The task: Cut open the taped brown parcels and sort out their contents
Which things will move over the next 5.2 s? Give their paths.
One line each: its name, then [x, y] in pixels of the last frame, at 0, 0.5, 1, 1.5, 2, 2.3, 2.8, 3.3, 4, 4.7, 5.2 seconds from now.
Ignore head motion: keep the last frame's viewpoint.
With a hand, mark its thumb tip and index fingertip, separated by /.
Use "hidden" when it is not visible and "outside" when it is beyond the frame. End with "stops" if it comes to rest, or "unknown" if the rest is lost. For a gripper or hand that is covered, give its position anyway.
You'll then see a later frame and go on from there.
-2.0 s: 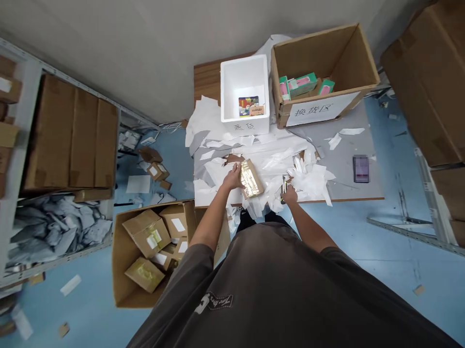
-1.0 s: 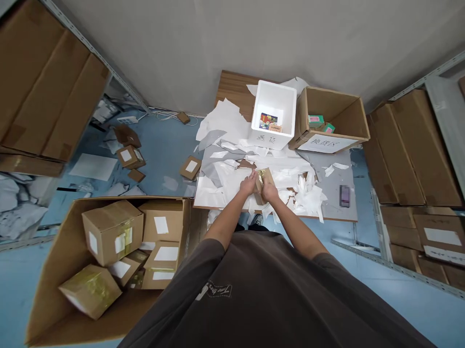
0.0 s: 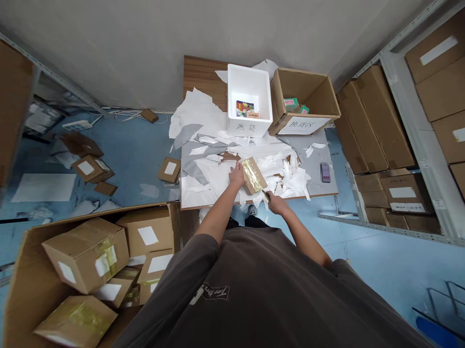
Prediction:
small taped brown parcel: [253, 176] [247, 181] [248, 183] [248, 182] [247, 183] [246, 181] [247, 182] [255, 182] [243, 178] [242, 183] [244, 183]
black and yellow utility knife: [267, 196] [266, 175] [266, 178] [271, 187] [272, 192] [274, 189] [268, 189] [267, 187] [259, 186] [264, 179] [266, 185]
left hand: [248, 184]/[243, 163] [256, 193]/[254, 178] [256, 195]/[257, 184] [256, 195]/[258, 184] [257, 190]/[256, 176] [254, 184]/[251, 170] [255, 181]/[251, 173] [251, 181]/[246, 171] [241, 192]/[247, 187] [253, 193]/[253, 182] [252, 194]/[251, 180]
right hand: [267, 201]/[267, 190] [259, 185]/[267, 174] [268, 179]/[266, 180] [270, 186]/[272, 189] [275, 192]/[275, 196] [274, 190]/[271, 190] [269, 191]/[270, 189] [261, 187]/[266, 185] [252, 188]/[258, 184] [262, 181]/[263, 185] [263, 186]/[270, 188]

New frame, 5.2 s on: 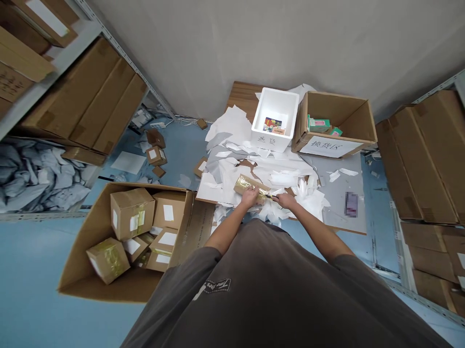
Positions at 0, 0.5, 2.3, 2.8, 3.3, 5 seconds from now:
black and yellow utility knife: [272, 197] [276, 205] [271, 201] [268, 196] [275, 197] [265, 208]
left hand: [256, 203]/[258, 188] [260, 194]/[260, 181] [257, 197]/[248, 183] [246, 191]/[244, 189] [252, 194]/[251, 192] [250, 197]/[246, 173]
right hand: [269, 198]/[276, 201] [275, 203]/[276, 213] [265, 194]/[265, 193] [263, 195]/[261, 190] [270, 193]/[266, 187] [254, 193]/[257, 194]

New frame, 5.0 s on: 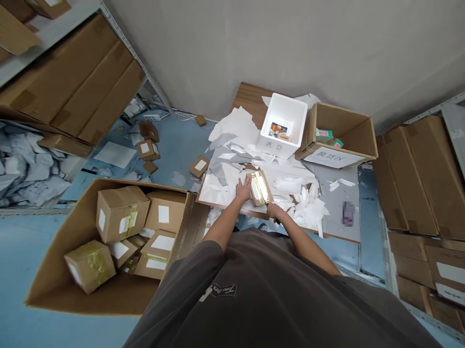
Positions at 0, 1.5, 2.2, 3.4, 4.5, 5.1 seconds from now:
black and yellow utility knife: [272, 214] [279, 205] [276, 203] [277, 204] [274, 178] [281, 195]
left hand: [256, 202]/[253, 177] [262, 205]/[267, 192] [259, 205]/[264, 195] [264, 198]/[265, 186] [256, 202]/[254, 190] [259, 202]/[262, 198]
right hand: [261, 198]/[264, 199] [280, 202]/[281, 208] [276, 203]/[277, 209] [276, 206]/[278, 203] [266, 179]/[274, 180] [271, 197]/[278, 197]

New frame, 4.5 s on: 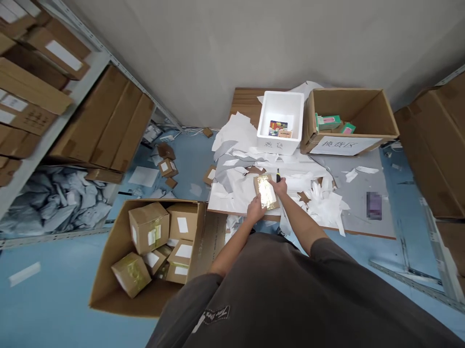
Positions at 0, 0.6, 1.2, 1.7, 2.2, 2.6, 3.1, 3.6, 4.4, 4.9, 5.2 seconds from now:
small taped brown parcel: [266, 192] [264, 194] [263, 198] [262, 198] [261, 198] [262, 199] [262, 199] [262, 199] [261, 200] [265, 200] [255, 191]
black and yellow utility knife: [278, 178] [288, 195] [284, 207] [284, 211] [283, 211] [283, 212] [284, 207] [285, 210] [302, 215] [303, 211] [303, 211]
left hand: [262, 206]/[259, 193] [265, 205]/[268, 200] [266, 213]/[270, 196] [267, 214]/[270, 197] [268, 206]/[272, 188] [269, 200]/[269, 191] [267, 204]/[270, 194] [268, 199]/[269, 192] [267, 200]/[268, 194] [265, 202]/[264, 190] [251, 201]/[246, 191]
right hand: [270, 181]/[279, 179] [278, 198]/[286, 197] [281, 208]/[288, 214] [278, 210]/[287, 217] unknown

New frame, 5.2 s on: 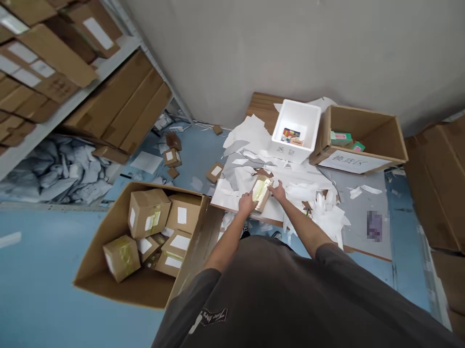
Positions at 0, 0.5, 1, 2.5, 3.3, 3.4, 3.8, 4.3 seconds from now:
small taped brown parcel: [261, 191] [256, 190] [257, 191] [255, 192] [249, 188] stops
green product box: hidden [257, 192] [257, 192] [255, 189] [289, 190] [288, 192] [286, 201] [287, 199]
left hand: [257, 200]/[252, 190] [244, 198]/[245, 186] [255, 210]/[254, 206] [248, 210]/[246, 208] [241, 206]/[241, 197] [241, 206]/[240, 195] [273, 204]/[273, 195] [282, 198]/[284, 191]
right hand: [269, 187]/[279, 181] [263, 194]/[267, 188] [272, 197]/[274, 199] [248, 194]/[256, 180] [286, 192]/[301, 178] [287, 193]/[297, 182] [284, 204]/[292, 198] [288, 204]/[291, 194]

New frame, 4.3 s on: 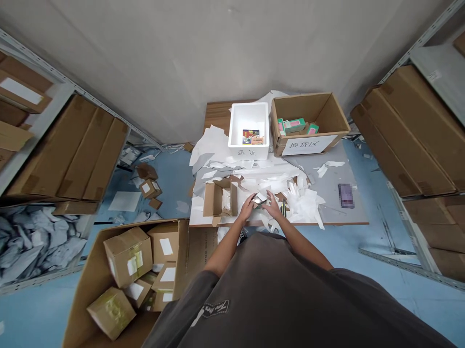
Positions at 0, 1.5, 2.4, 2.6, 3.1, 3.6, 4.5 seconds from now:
green product box: [259, 201] [261, 209] [260, 206] [261, 204] [261, 216] stops
pale green tumbler with silver top: hidden [261, 206] [261, 203] [261, 200] [265, 189] [263, 185] [262, 183]
left hand: [254, 201]/[255, 194] [262, 214]/[258, 200] [264, 213]/[260, 197] [266, 212]/[261, 197] [268, 207]/[257, 183] [268, 208]/[254, 179] [268, 208]/[251, 177]

